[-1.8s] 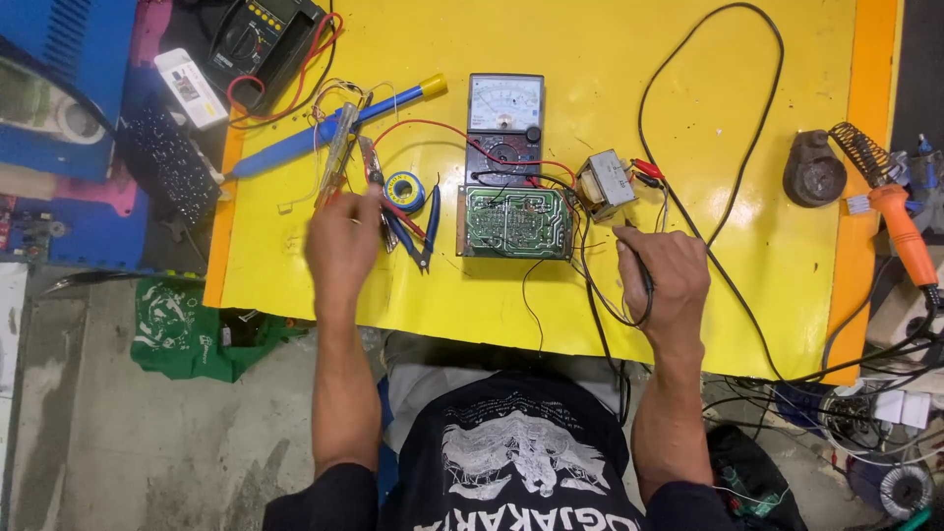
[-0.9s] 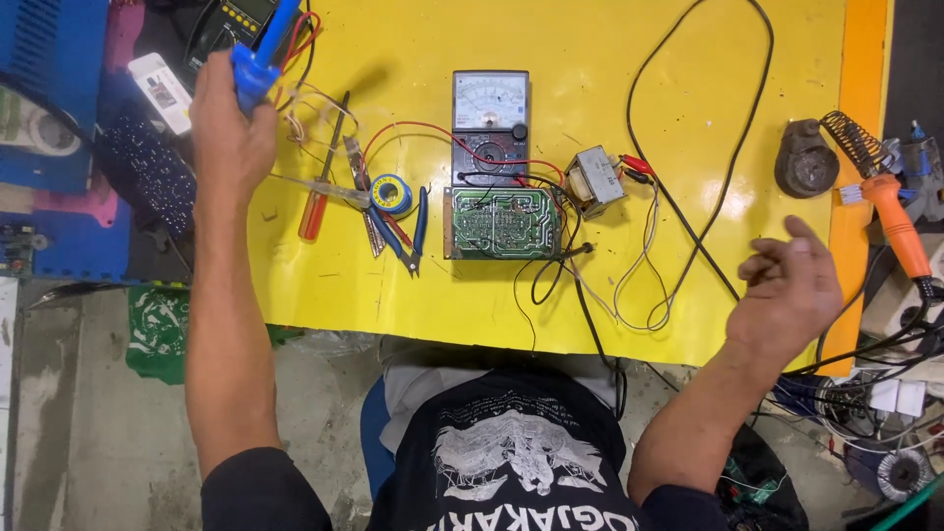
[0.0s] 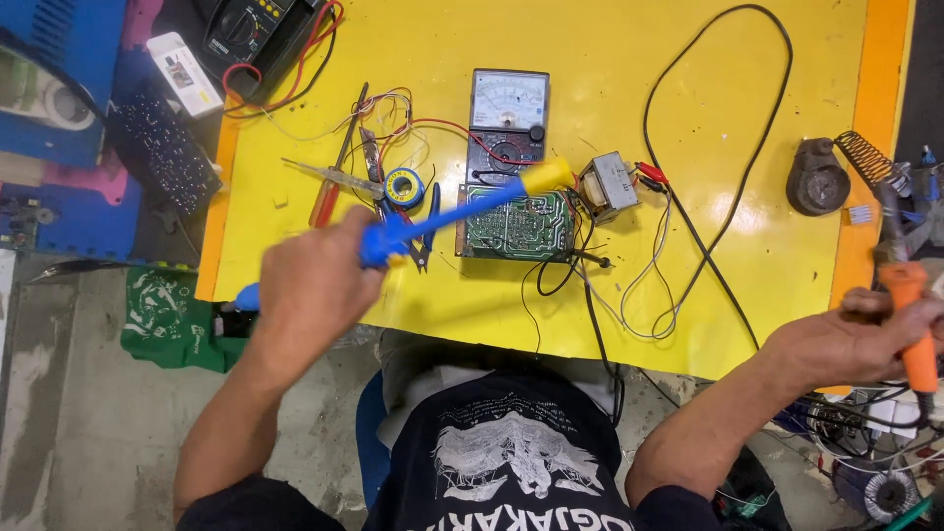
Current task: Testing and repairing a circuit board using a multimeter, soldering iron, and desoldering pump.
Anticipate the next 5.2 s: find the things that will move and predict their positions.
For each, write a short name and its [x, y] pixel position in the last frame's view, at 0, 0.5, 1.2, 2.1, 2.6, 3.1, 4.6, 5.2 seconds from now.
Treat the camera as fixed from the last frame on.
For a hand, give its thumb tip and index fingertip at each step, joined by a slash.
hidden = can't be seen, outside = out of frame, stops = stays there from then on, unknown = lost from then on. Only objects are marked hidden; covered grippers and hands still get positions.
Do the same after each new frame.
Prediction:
blue and yellow desoldering pump: [391, 239] [515, 344] [463, 306] [343, 211] [345, 218] [350, 211] [521, 323] [313, 189]
orange soldering iron: [904, 292] [625, 299] [660, 242] [597, 246] [597, 246] [597, 245] [557, 281] [605, 254]
left hand: [391, 252]/[372, 232] [487, 340]/[491, 337] [452, 332]/[458, 293] [354, 264]/[376, 163] [363, 272]/[386, 170] [368, 264]/[391, 163] [505, 327]/[520, 308] [332, 228]/[371, 165]
right hand: [925, 308]/[916, 303] [642, 323]/[631, 292] [659, 256]/[676, 232] [599, 240]/[605, 231] [602, 242]/[608, 231] [603, 241]/[608, 233] [568, 324]/[567, 278] [608, 257]/[612, 237]

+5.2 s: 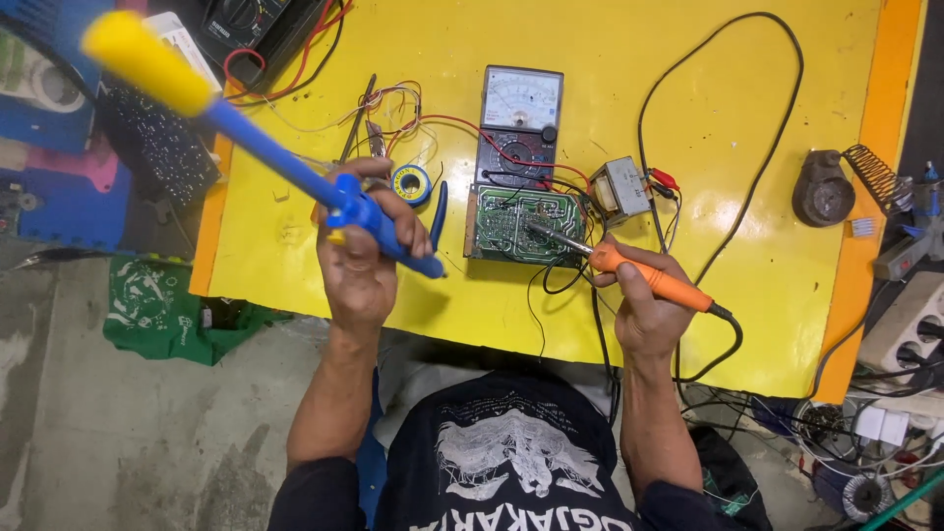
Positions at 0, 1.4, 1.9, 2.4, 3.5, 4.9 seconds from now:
blue and yellow desoldering pump: [327, 192] [365, 210] [368, 211] [362, 209] [380, 198] [478, 218]
orange soldering iron: [619, 264] [607, 257] [607, 257] [608, 255] [608, 256] [571, 313]
left hand: [348, 234]/[385, 166] [391, 260]/[407, 165] [395, 261]/[411, 166] [389, 256]/[406, 164] [403, 245]/[423, 163] [494, 259]/[472, 235]
right hand: [620, 266]/[623, 245] [610, 256]/[613, 239] [606, 256]/[611, 240] [608, 252]/[611, 238] [602, 251]/[609, 234] [566, 319]/[557, 316]

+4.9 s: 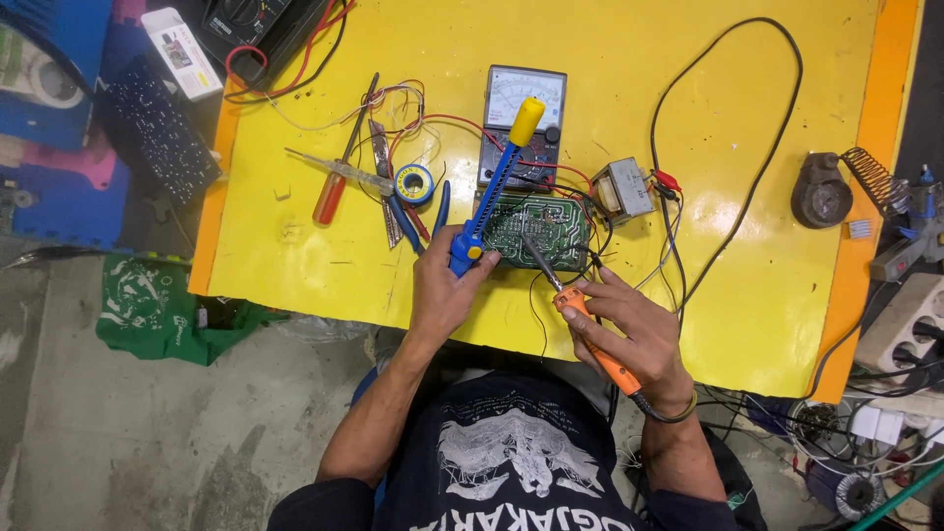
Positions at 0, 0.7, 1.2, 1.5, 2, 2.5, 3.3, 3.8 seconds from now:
blue and yellow desoldering pump: [481, 218] [479, 218] [475, 218] [465, 213] [336, 159] [353, 117] [312, 105] [312, 105]
orange soldering iron: [578, 314] [572, 311] [635, 308] [788, 285] [921, 283] [918, 241] [903, 239] [903, 239]
black multimeter probe: hidden hidden hidden [599, 273] [599, 273] [599, 273] [595, 265] [672, 296]
left hand: [496, 259]/[474, 235] [495, 257]/[474, 235] [492, 256]/[471, 235] [484, 247]/[459, 221] [348, 190]/[300, 147] [364, 160]/[335, 113] [395, 206]/[394, 194] [424, 225]/[402, 221]
right hand: [570, 320]/[561, 317] [567, 317]/[556, 317] [621, 322]/[620, 315] [798, 292]/[809, 275] [936, 284]/[920, 284] [925, 234]/[885, 230] [601, 276]/[602, 265] [654, 314]/[672, 316]

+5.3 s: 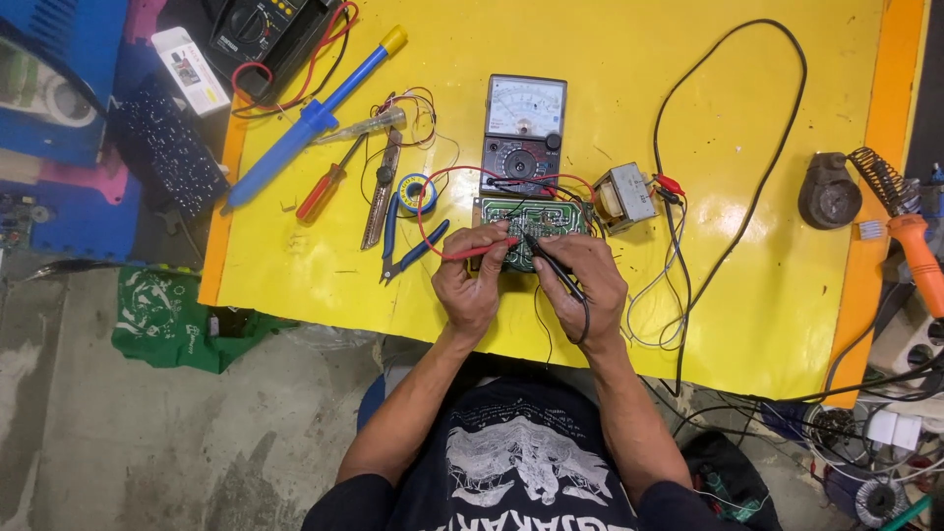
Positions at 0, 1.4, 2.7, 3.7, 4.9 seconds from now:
black multimeter probe: [553, 265] [565, 269] [573, 267] stops

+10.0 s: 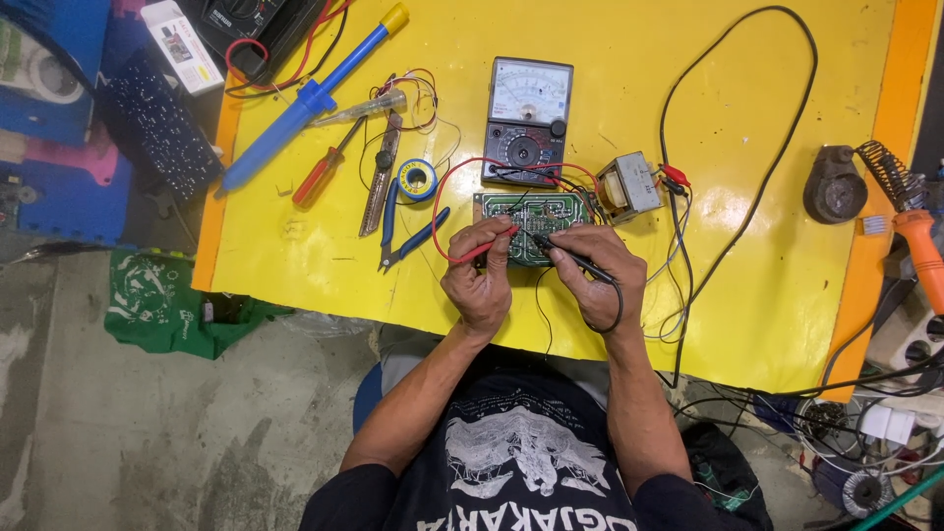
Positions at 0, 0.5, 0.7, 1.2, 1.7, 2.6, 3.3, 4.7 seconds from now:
red multimeter probe: [484, 248] [484, 248] [474, 245] [473, 263] [505, 265] [465, 269] [459, 279] [489, 312]
black multimeter probe: [574, 258] [574, 259] [590, 257] [562, 263] [549, 267] [553, 269] [555, 296] [533, 318]
left hand: [509, 234]/[501, 236] [509, 233]/[500, 237] [498, 237]/[490, 238] [482, 268]/[490, 259] [513, 270]/[512, 248] [493, 258]/[488, 247] [494, 264]/[496, 253] [480, 300]/[490, 269]
right hand: [550, 249]/[554, 237] [551, 249]/[554, 239] [565, 246]/[565, 236] [532, 263]/[539, 244] [522, 269]/[525, 262] [534, 257]/[529, 256] [535, 287]/[526, 281] [505, 328]/[509, 316]

